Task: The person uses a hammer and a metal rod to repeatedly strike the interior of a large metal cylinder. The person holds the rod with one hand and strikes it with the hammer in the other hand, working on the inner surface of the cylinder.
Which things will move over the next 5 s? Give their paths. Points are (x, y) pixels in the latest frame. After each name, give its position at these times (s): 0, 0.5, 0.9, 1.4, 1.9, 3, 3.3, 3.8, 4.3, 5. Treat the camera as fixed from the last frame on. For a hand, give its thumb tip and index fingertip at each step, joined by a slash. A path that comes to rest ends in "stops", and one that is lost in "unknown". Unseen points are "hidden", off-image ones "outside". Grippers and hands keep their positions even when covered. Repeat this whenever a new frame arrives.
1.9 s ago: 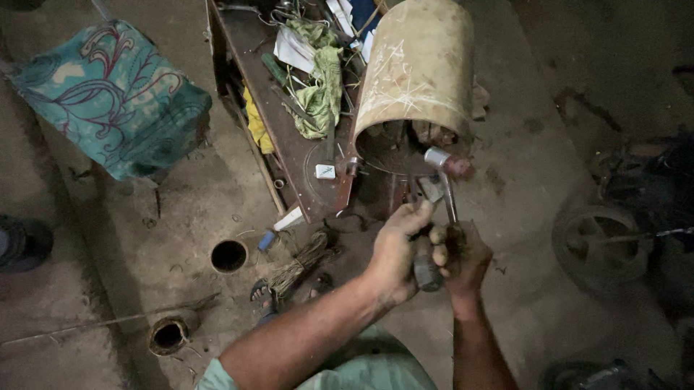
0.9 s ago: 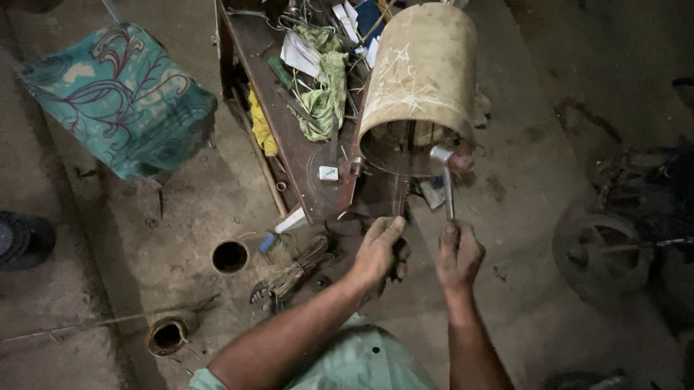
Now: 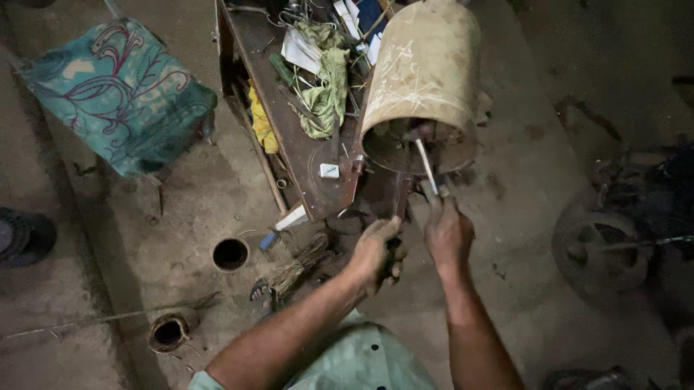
hammer with steel handle: (427, 168) (437, 167) (451, 181) (475, 198) (458, 176) (463, 183) (443, 196) (446, 223) (442, 199) (453, 175)
flat metal rod with dark handle: (398, 200) (398, 200) (398, 200) (428, 196) (401, 198) (419, 196) (396, 209) (363, 262) (379, 212) (391, 202)
left hand: (397, 219)/(403, 229) (396, 217)/(399, 225) (391, 224)/(397, 232) (430, 188)/(439, 204) (404, 219)/(410, 227) (415, 202)/(428, 213) (395, 229)/(405, 222) (358, 285)/(370, 273) (369, 256)/(374, 246) (387, 239)/(387, 235)
right hand: (435, 200)/(441, 205) (444, 196)/(450, 203) (441, 214)/(451, 221) (445, 237)/(459, 235) (444, 204)/(447, 205) (464, 220)/(454, 230) (450, 226)/(452, 246) (452, 252)/(446, 258) (444, 233)/(435, 239) (447, 209)/(435, 217)

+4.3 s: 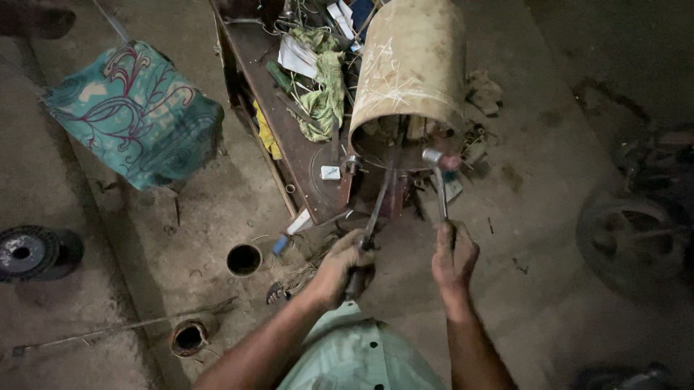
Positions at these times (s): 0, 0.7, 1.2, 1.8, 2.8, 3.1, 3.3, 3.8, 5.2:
hammer with steel handle: (441, 194) (450, 169) (422, 165) (431, 174) (419, 160) (419, 162) (443, 182) (476, 183) (425, 168)
flat metal rod with dark handle: (375, 211) (387, 201) (382, 201) (382, 201) (382, 202) (381, 201) (381, 203) stops
left hand: (368, 255)/(373, 245) (385, 238)/(385, 234) (377, 238)/(384, 234) (377, 237)/(385, 234) (377, 237)/(381, 233) (376, 240)/(380, 237) (375, 236)/(379, 235) (385, 228)/(395, 228) (374, 228)/(390, 230)
right hand: (444, 229)/(438, 235) (445, 204)/(435, 213) (430, 194)/(428, 203) (436, 202)/(438, 198) (432, 199)/(438, 207) (431, 204)/(436, 211) (446, 199)/(447, 206) (464, 212)/(454, 214) (429, 200)/(430, 215)

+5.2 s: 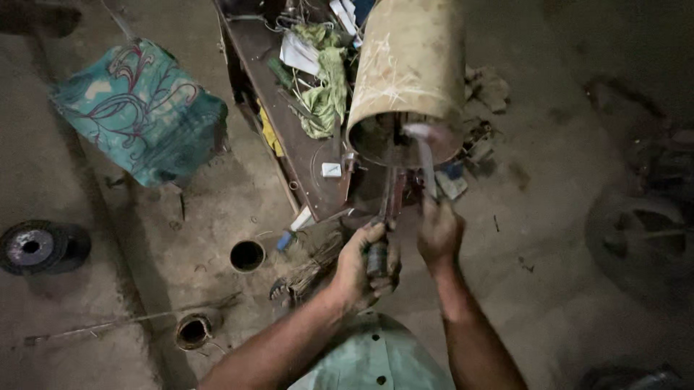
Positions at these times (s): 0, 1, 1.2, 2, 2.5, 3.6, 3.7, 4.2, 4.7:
hammer with steel handle: (427, 166) (449, 220) (440, 223) (425, 182) (421, 165) (460, 109) (465, 106) (464, 156) (477, 162)
flat metal rod with dark handle: (385, 204) (397, 233) (382, 229) (367, 193) (368, 193) (367, 194) (366, 194) (384, 210) (399, 194)
left hand: (373, 226)/(389, 228) (391, 289)/(393, 280) (378, 282)/(380, 268) (360, 232)/(366, 237) (364, 233)/(366, 235) (360, 243)/(362, 233) (359, 238)/(361, 230) (380, 237)/(391, 240) (397, 223)/(421, 225)
right hand: (430, 198)/(432, 213) (450, 247)/(445, 258) (442, 253)/(438, 263) (435, 214)/(427, 216) (430, 200)/(417, 205) (423, 147)/(470, 117) (424, 143)/(463, 116) (466, 191)/(461, 194) (496, 199)/(500, 201)

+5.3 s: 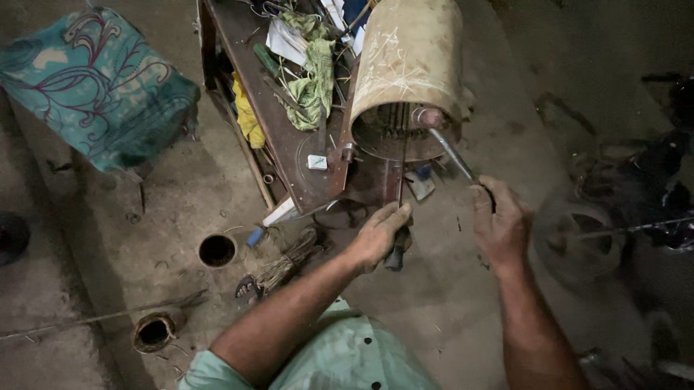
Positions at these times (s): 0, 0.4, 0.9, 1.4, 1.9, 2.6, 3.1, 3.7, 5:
hammer with steel handle: (451, 153) (440, 148) (436, 150) (439, 149) (427, 156) (429, 148) (415, 169) (418, 161) (425, 145)
flat metal rod with dark handle: (400, 190) (404, 191) (417, 193) (416, 196) (412, 194) (406, 190) (407, 193) (411, 198) (403, 187)
left hand: (409, 207)/(411, 223) (412, 210)/(417, 227) (426, 205)/(426, 226) (427, 209)/(424, 223) (419, 208)/(410, 217) (414, 198)/(416, 219) (418, 201)/(419, 222) (424, 215)/(413, 218) (415, 199)/(411, 219)
right hand: (476, 186)/(482, 181) (469, 177)/(476, 168) (462, 179)/(472, 172) (473, 190)/(479, 192) (459, 194)/(469, 187) (457, 183)/(464, 173) (445, 197)/(456, 192) (447, 193)/(455, 186) (455, 188)/(455, 174)

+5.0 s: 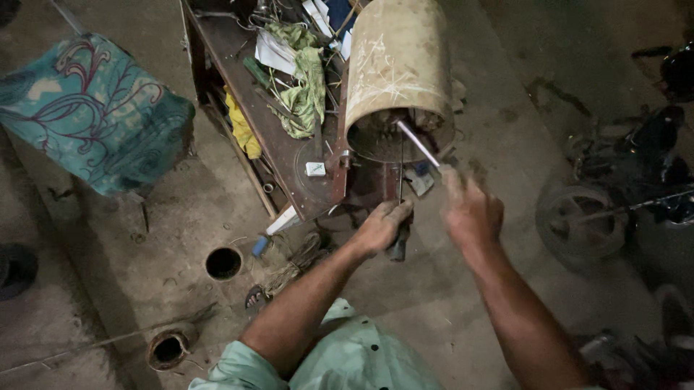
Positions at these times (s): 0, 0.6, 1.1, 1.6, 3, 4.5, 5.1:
hammer with steel handle: (419, 144) (421, 140) (395, 173) (397, 169) (415, 146) (415, 165) (426, 147)
flat metal rod with dark handle: (400, 187) (398, 181) (400, 191) (399, 190) (387, 180) (408, 194) (414, 195)
left hand: (413, 198)/(411, 219) (410, 187)/(410, 202) (413, 205)/(414, 208) (410, 201)/(413, 223) (397, 176)/(403, 194) (412, 202)/(420, 229) (422, 208)/(428, 235)
right hand: (452, 184)/(451, 170) (456, 194)/(451, 165) (450, 207)/(432, 189) (451, 205)/(432, 184) (455, 189)/(451, 166) (466, 199)/(454, 184) (474, 193)/(455, 167)

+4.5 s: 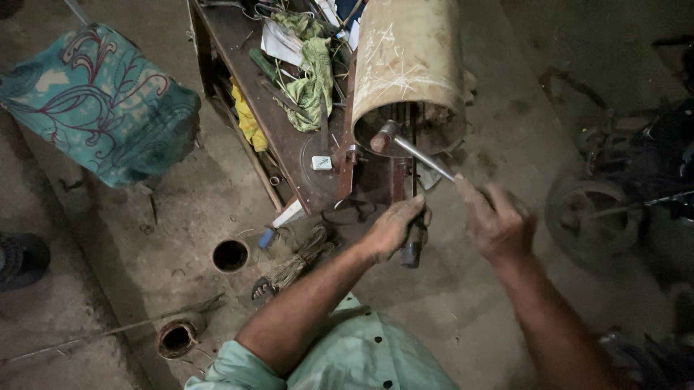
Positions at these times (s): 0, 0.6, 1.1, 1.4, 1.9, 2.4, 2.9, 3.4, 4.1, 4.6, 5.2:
hammer with steel handle: (422, 158) (434, 140) (441, 136) (421, 147) (420, 143) (409, 167) (413, 168) (408, 148) (442, 154) (422, 159) (416, 195)
flat metal rod with dark handle: (414, 187) (420, 189) (416, 189) (422, 191) (419, 190) (419, 194) (418, 187) (420, 181) (415, 180) (422, 185) (408, 203)
left hand: (419, 196)/(426, 223) (428, 202)/(434, 229) (421, 196)/(432, 227) (429, 203)/(434, 231) (428, 201)/(433, 229) (427, 212)/(425, 227) (425, 195)/(428, 218) (424, 186)/(432, 213) (422, 186)/(429, 215) (430, 193)/(432, 212) (411, 228)/(410, 247)
right hand: (474, 194)/(462, 178) (482, 187)/(463, 161) (491, 187)/(466, 163) (478, 196)/(458, 164) (475, 198)/(453, 165) (473, 225)/(448, 189) (475, 214)/(449, 185) (475, 191)/(450, 166) (486, 217)/(475, 177) (481, 207)/(463, 181) (478, 234)/(457, 211)

